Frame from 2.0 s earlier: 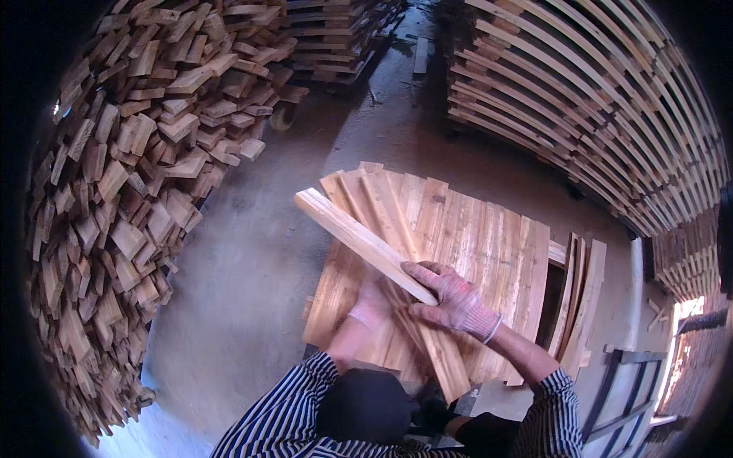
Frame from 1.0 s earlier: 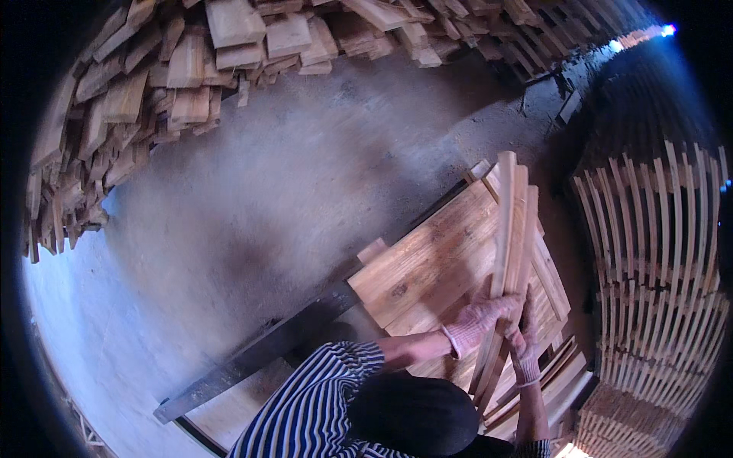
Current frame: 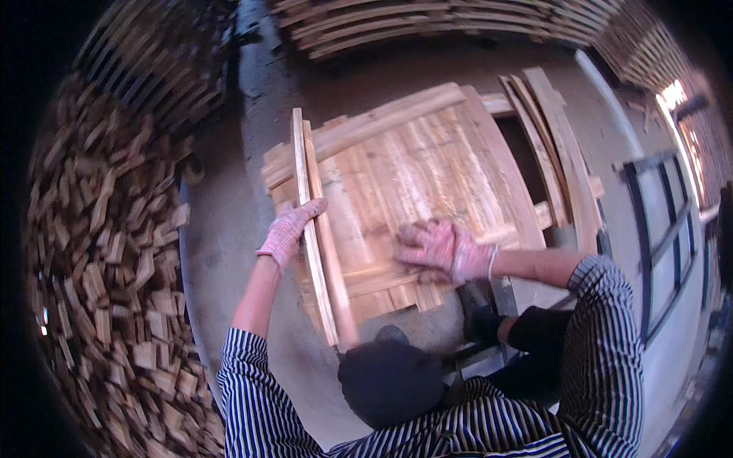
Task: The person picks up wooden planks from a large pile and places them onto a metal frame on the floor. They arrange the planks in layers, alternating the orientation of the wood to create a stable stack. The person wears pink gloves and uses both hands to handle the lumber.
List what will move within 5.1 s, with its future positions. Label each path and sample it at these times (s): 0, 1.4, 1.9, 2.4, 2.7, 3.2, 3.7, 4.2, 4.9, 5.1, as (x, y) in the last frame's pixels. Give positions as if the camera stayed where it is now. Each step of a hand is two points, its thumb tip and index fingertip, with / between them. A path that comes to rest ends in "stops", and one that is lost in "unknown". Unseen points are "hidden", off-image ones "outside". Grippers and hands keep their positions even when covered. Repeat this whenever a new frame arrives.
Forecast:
orange-toned wooden plank: (315, 229) (336, 225) (349, 205) (378, 177) stops
long pinkish wooden plank: (567, 155) (567, 155) (578, 149) (509, 166) (449, 174) (449, 168) stops
streaked wooden plank: (424, 266) (466, 252) stops
pale wooden plank: hidden hidden hidden (574, 153) (573, 153) (517, 173) (460, 200) (456, 196) (524, 165) (518, 166)
tan wooden plank: hidden hidden hidden hidden (586, 150) (543, 163) (481, 188) (479, 186) (550, 155) (569, 127)
yellowish wooden plank: hidden (537, 153) (537, 153) (537, 153) (537, 153) (549, 152) (532, 150) (541, 150) (594, 145) (594, 145)
left hand: (317, 205)/(308, 206) (352, 205)/(332, 160) (351, 204)/(332, 162) (478, 148)/(478, 150) (444, 151)/(421, 144) (513, 146)/(517, 151) (457, 175)/(454, 177) (456, 173)/(455, 178) (518, 134)/(519, 146) (517, 136)/(524, 147)
right hand: (423, 274)/(400, 253) (473, 314)/(466, 310) (563, 191)/(569, 166) (554, 168)/(568, 144) (575, 168)/(576, 150) (548, 152)/(556, 135) (526, 177)/(527, 151) (532, 160)/(533, 145) (542, 169)/(537, 151) (554, 151)/(554, 135)

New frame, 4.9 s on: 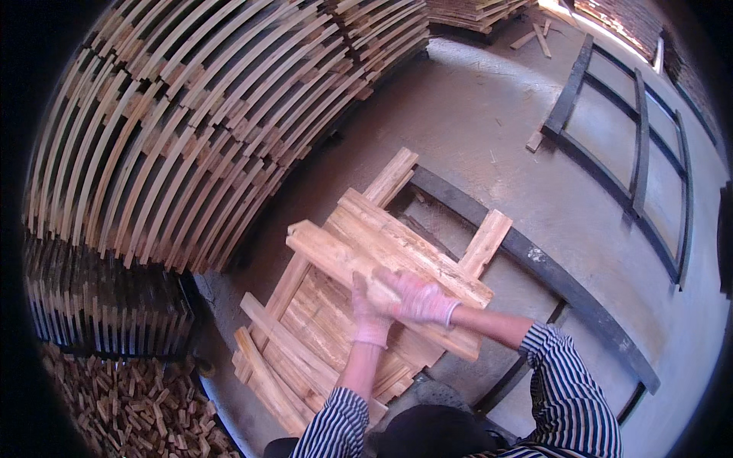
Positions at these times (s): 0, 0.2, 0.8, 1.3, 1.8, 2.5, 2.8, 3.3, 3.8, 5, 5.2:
orange-toned wooden plank: (269, 386) (269, 386) (269, 386) (269, 386) (269, 386) (269, 386) (277, 400) (328, 325) (366, 308) (324, 354) (320, 359)
long pinkish wooden plank: (304, 358) (304, 358) (304, 358) (330, 338) (446, 176) (428, 221) (396, 259) (407, 246) (407, 246) (495, 355) (470, 343)
pale wooden plank: (380, 294) (389, 285) (429, 196) (436, 202) (436, 202) hidden hidden hidden hidden hidden hidden
tan wooden plank: (384, 285) (409, 214) (428, 223) (428, 223) (428, 223) hidden hidden hidden hidden hidden hidden
brown wooden plank: hidden hidden hidden hidden hidden hidden (283, 390) (343, 311) (448, 185) (455, 191) (455, 191)
left hand: (356, 273)/(379, 265) (366, 265)/(389, 259) (379, 281)/(354, 279) (327, 315)/(312, 317) (442, 322)/(410, 276) (415, 305)/(381, 275) (295, 382)/(268, 386) (321, 309)/(330, 303) (360, 297)/(368, 291) (342, 372)/(315, 349) (398, 423)/(405, 416)
right hand: (386, 301)/(386, 271) (416, 244)/(415, 217) (427, 220)/(426, 199) (398, 259)/(399, 232) (450, 193)/(452, 176) (445, 215)/(439, 194) (391, 281)/(379, 258) (322, 327)/(325, 297) (451, 192)/(444, 177) (507, 337)/(504, 335) (482, 328)/(478, 331)

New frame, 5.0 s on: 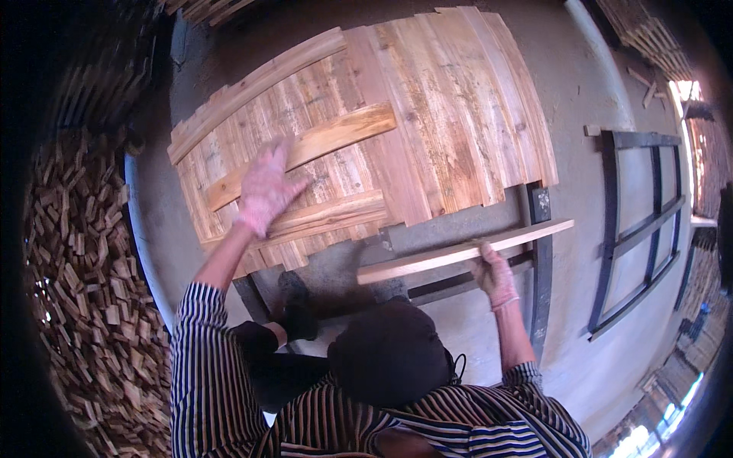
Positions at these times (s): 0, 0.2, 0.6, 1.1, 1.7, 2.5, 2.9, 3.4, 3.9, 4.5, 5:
orange-toned wooden plank: (304, 149) (293, 154) (293, 154) (293, 154) (293, 154) (293, 154) (286, 166) (467, 131) (472, 142) hidden hidden
long pinkish wooden plank: (464, 253) (448, 226) (374, 254) (453, 222) (422, 60) (409, 45) (402, 47) stops
streaked wooden plank: (304, 221) (304, 221) (304, 221) (304, 221) (304, 221) (304, 221) (267, 226) (285, 216) (294, 208) hidden hidden
left hand: (309, 182)/(291, 140) (349, 274)/(352, 267) (337, 279)/(343, 270) (338, 260)/(340, 238) (281, 145)/(266, 111) (274, 127)/(254, 102) (313, 236)/(298, 198) (299, 232)/(287, 198) (293, 231)/(279, 200) (269, 199)/(257, 175) unknown
right hand: (485, 245)/(479, 241) (467, 220)/(461, 220) (388, 249)/(382, 254) (440, 233)/(440, 224) (439, 77)/(424, 43) (431, 57)/(404, 35) (311, 170)/(290, 142) (489, 147)/(468, 102) (495, 156)/(476, 127) (225, 143)/(209, 132) (74, 262)/(70, 234)

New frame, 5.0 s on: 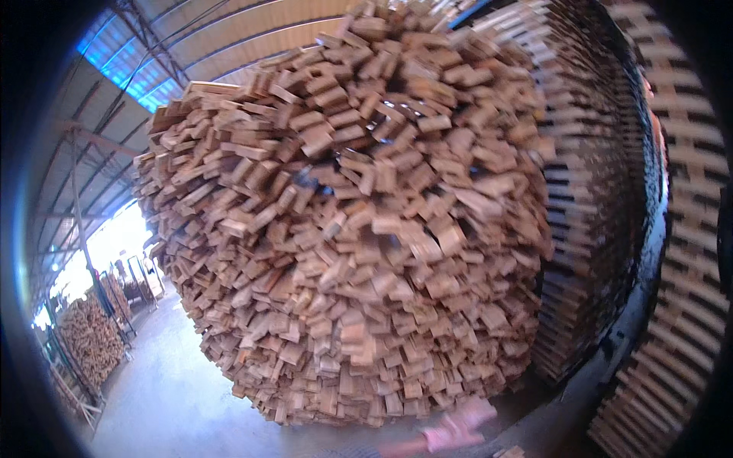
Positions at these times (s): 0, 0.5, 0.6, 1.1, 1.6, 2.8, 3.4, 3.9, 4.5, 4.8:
pale grainy wooden plank: hidden hidden hidden hidden hidden (200, 114) (252, 162) outside outside outside
reddish-brown wooden plank: hidden hidden hidden (262, 89) (268, 71) (223, 73) (277, 160) outside outside outside
left hand: (481, 435)/(493, 411) (269, 132)/(254, 98) (266, 108)/(249, 78) (268, 98)/(260, 78) (271, 87)/(264, 76) (166, 94)/(219, 94) (242, 154)/(283, 166) outside outside outside
right hand: (476, 457)/(487, 440) (307, 116)/(310, 74) (292, 78)/(284, 47) (293, 77)/(268, 67) (296, 66)/(267, 58) (222, 50)/(258, 57) (246, 140)/(314, 126) outside outside outside

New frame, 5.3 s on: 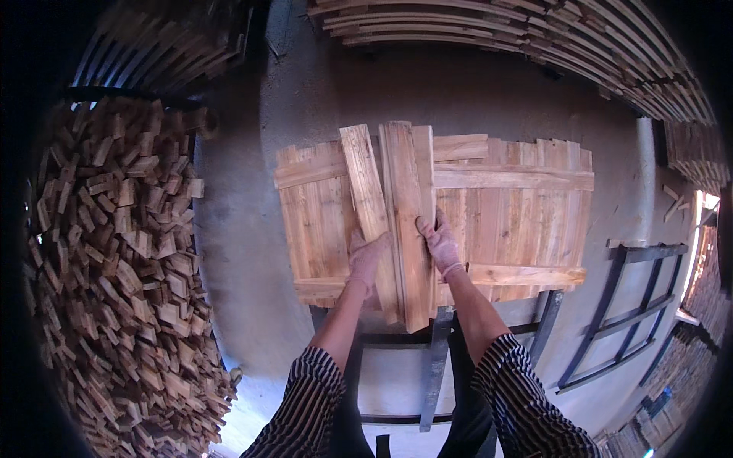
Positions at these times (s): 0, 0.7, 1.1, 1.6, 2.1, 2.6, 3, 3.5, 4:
pale grainy wooden plank: (372, 223) (339, 220) (313, 224) (303, 222) (299, 221) (298, 230) (304, 226) (296, 223) (296, 223)
reddish-brown wooden plank: (408, 223) (409, 220) (376, 221) (344, 224) (344, 224) (344, 224) (344, 224) (344, 224) hidden
light pink wooden plank: hidden (345, 231) (318, 224) (318, 224) (318, 224) (318, 224) (318, 224) (318, 224) hidden
pale knotted wooden plank: (425, 206) (416, 207) (416, 207) (384, 213) (367, 222) (367, 222) (367, 222) (367, 222) hidden
pinkish wooden plank: hidden (487, 220) (487, 220) (487, 220) (489, 222) (390, 224) (393, 220) (393, 220) hidden
orange-brown wooden plank: hidden (474, 221) (474, 221) (474, 221) (474, 221) (474, 221) (430, 223) (417, 217) hidden
left hand: (388, 233)/(379, 229) (359, 229)/(323, 222) (319, 233)/(297, 213) (311, 233)/(291, 208) (309, 232)/(295, 204) (309, 237)/(292, 210) (317, 221)/(303, 216) (311, 217)/(306, 210) (320, 308)/(293, 271)
right hand: (421, 219)/(426, 207) (403, 226)/(431, 192) (361, 220)/(380, 196) (372, 214)/(390, 189) (478, 217)/(502, 196) (400, 227)/(414, 199) (422, 223)/(439, 201) (415, 223)/(421, 196) (338, 257)/(342, 185)

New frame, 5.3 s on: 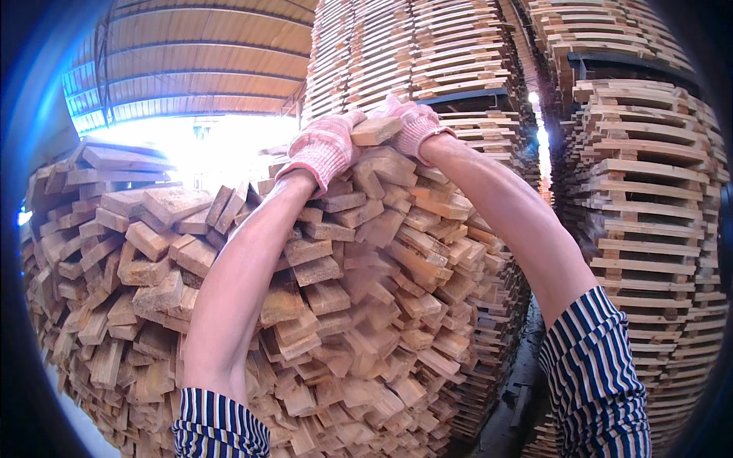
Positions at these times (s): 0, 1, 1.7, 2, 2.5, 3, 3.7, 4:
bunch of wooden planks: (378, 128) (453, 174) (499, 353) outside outside outside outside outside
tan wooden plank: hidden hidden (520, 371) outside outside outside stops
left hand: (364, 145)/(365, 115) (465, 111)/(436, 124) (485, 389)/(476, 365) outside outside outside outside outside
right hand: (386, 126)/(392, 111) (463, 223)/(462, 182) (512, 380)/(512, 348) outside outside outside outside outside

